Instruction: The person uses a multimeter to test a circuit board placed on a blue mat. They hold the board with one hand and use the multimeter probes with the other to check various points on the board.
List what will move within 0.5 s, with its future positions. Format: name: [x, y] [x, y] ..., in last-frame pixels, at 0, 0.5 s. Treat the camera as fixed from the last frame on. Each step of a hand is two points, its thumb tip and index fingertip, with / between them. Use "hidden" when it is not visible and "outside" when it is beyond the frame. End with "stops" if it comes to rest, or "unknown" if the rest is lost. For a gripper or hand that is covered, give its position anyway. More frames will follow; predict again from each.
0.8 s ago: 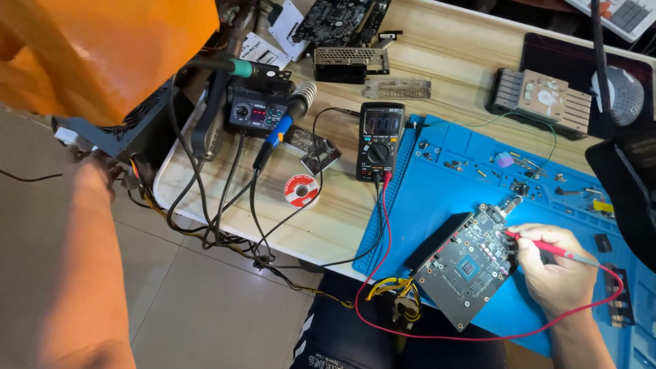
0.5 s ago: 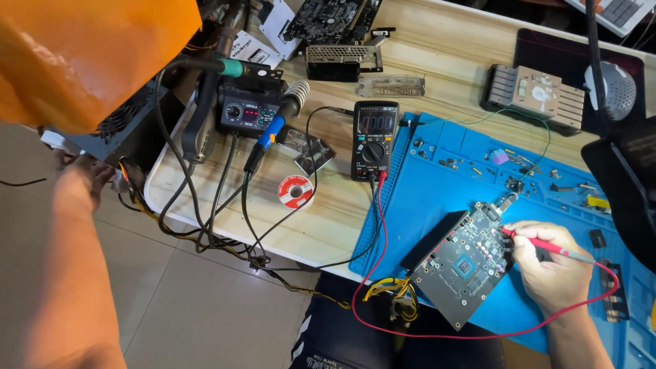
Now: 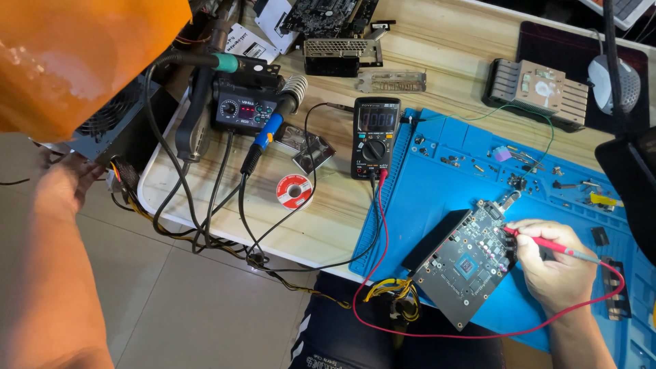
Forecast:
left hand: [81, 154]/[55, 142] [57, 147]/[71, 144]

